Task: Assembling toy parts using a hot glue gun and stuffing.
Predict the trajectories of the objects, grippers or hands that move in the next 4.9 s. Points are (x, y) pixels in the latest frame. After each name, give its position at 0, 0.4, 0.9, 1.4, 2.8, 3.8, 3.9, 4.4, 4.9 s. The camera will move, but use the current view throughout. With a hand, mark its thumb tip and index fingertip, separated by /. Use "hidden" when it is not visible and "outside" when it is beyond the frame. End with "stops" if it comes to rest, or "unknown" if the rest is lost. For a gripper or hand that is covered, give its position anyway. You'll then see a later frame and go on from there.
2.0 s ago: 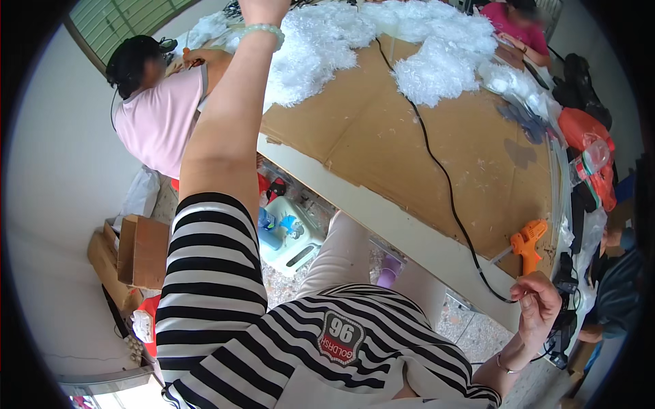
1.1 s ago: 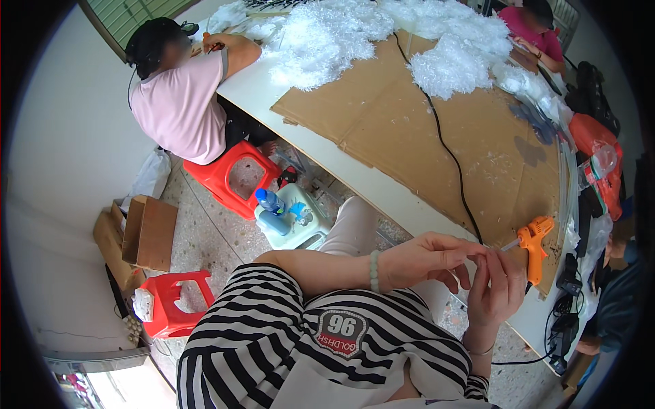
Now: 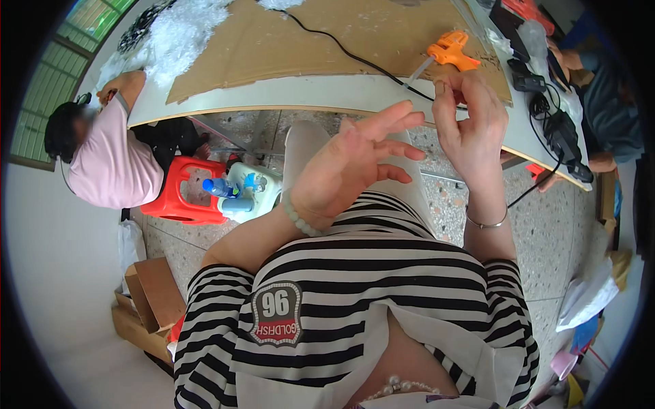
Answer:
left hand: (346, 114)/(410, 108) (327, 108)/(406, 106) (304, 112)/(379, 112) (305, 118)/(351, 111) (311, 103)/(336, 91) (308, 108)/(335, 96) (310, 108)/(337, 99) (316, 111)/(340, 101) (321, 110)/(349, 101)
right hand: (441, 89)/(447, 86) (426, 110)/(423, 97) (402, 113)/(392, 105) (330, 126)/(320, 118) (329, 106)/(326, 100) (328, 113)/(322, 105) (330, 113)/(323, 105) (334, 113)/(327, 106) (340, 110)/(335, 103)

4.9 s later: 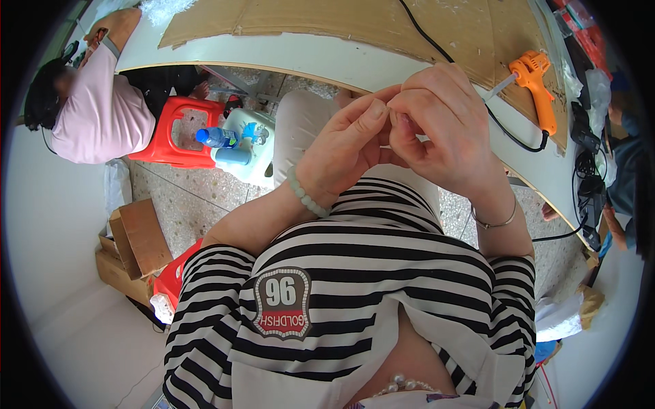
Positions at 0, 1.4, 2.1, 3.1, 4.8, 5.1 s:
left hand: (375, 100)/(406, 91) (370, 105)/(402, 94) (353, 98)/(407, 95) (355, 98)/(376, 83) (350, 101)/(351, 69) (306, 85)/(343, 86)
right hand: (402, 110)/(404, 106) (397, 135)/(403, 120) (454, 101)/(450, 92) (382, 114)/(384, 111) (383, 104)/(389, 101) (407, 82)/(401, 82)

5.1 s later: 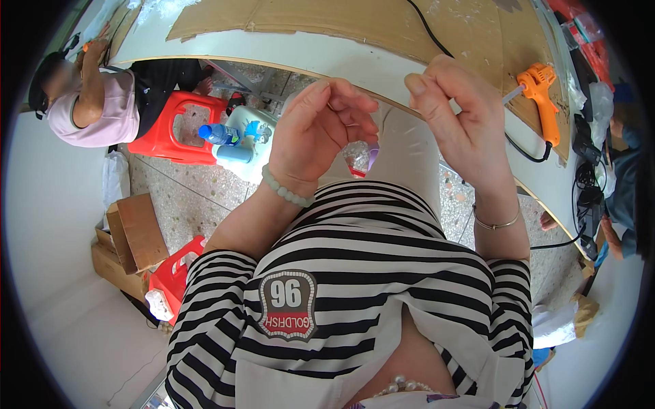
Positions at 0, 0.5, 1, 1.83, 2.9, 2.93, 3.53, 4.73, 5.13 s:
left hand: (321, 85)/(357, 88) (334, 94)/(337, 88) (349, 103)/(347, 92) (333, 101)/(334, 94) (372, 101)/(384, 66) (376, 105)/(390, 70) (397, 129)/(400, 106) (391, 85)/(393, 63) (379, 70)/(382, 62)
right hand: (422, 89)/(417, 89) (382, 121)/(372, 94) (382, 132)/(388, 129) (371, 103)/(373, 101) (452, 108)/(332, 60) (450, 111)/(331, 64) (437, 130)/(325, 95) (401, 67)/(356, 40) (404, 56)/(367, 29)

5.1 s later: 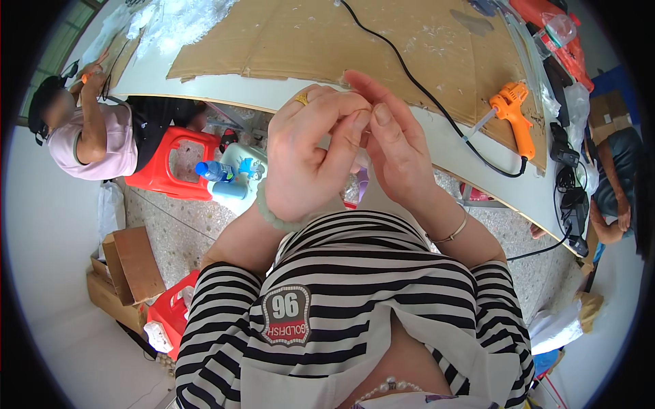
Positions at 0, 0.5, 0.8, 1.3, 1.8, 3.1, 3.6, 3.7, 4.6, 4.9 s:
white fuzzy wing-shaped fabric piece: hidden hidden hidden hidden outside outside (415, 23) (420, 36) (428, 41) (429, 35)
left hand: (361, 117)/(363, 111) (323, 89)/(339, 96) (342, 97)/(360, 106) (273, 55)/(271, 41) (253, 48)/(260, 40) (263, 52)/(264, 43) (357, 26)/(367, 10) (377, 27)/(385, 11) (392, 18)/(399, 14) outside/(388, 2)
right hand: (381, 103)/(349, 77) (367, 127)/(366, 72) (372, 116)/(369, 101) (369, 148)/(331, 137) outside outside (441, 6)/outside (442, 14)/(428, 8) (482, 57)/(478, 50) (480, 53)/(478, 53)

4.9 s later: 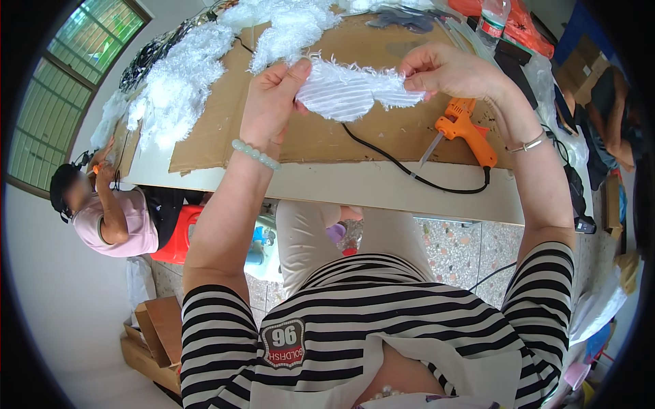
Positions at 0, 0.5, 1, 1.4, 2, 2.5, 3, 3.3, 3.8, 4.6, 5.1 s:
white fuzzy wing-shaped fabric piece: (356, 89) (357, 103) (362, 104) (361, 100) (359, 96) (360, 101) (357, 97) (362, 90) (358, 96) stops
clear plastic wing-shaped cutout: (402, 48) (402, 48) (402, 48) (402, 48) (402, 48) (402, 48) (402, 48) (402, 48) (410, 52) (422, 54) (380, 37)
left hand: (305, 63)/(312, 74) (333, 81)/(323, 82) (328, 75)/(323, 71) (354, 117)/(355, 102) (351, 119)/(346, 85) (352, 123)/(346, 89) (352, 108)/(341, 77) (371, 112)/(370, 100) (374, 109)/(376, 96) (375, 100)/(378, 78) (352, 76)/(349, 70)
right hand: (404, 86)/(406, 85) (394, 85)/(390, 68) (383, 83)/(378, 80) (382, 108)/(376, 104) (392, 96)/(382, 85) (404, 113)/(399, 97) (389, 110)/(375, 101) (404, 115)/(390, 108) (426, 53)/(408, 38) (431, 63)/(432, 47) (382, 41)/(384, 41)

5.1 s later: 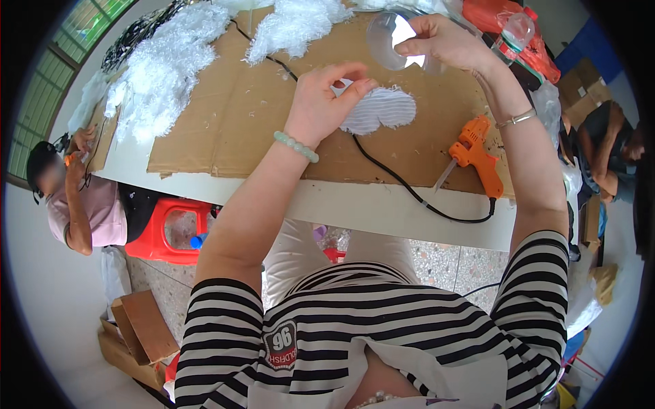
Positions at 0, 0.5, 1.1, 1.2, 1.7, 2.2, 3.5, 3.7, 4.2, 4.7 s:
clear plastic wing-shaped cutout: (399, 43) (336, 48) (340, 62) (322, 49) (313, 47) (344, 55) (375, 107) (375, 107) (375, 106) (370, 104)
clear plastic wing-shaped cutout: hidden hidden hidden (364, 45) (419, 25) hidden hidden hidden hidden hidden
left hand: (368, 85)/(364, 77) (298, 50)/(305, 51) (303, 54)/(312, 55) (292, 52)/(299, 53) (272, 54)/(280, 52) (296, 57)/(306, 45) (341, 98)/(344, 89) (340, 103)/(343, 92) (348, 112)/(346, 99) (349, 115)/(346, 103)
right hand: (403, 49)/(403, 49) (390, 37)/(379, 49) (384, 51)/(367, 55) (387, 34)/(373, 36) (443, 31)/(442, 30) (392, 86)/(386, 64) (435, 136)/(418, 120) (435, 138)/(418, 122) (432, 136)/(417, 121) (417, 132)/(407, 113)

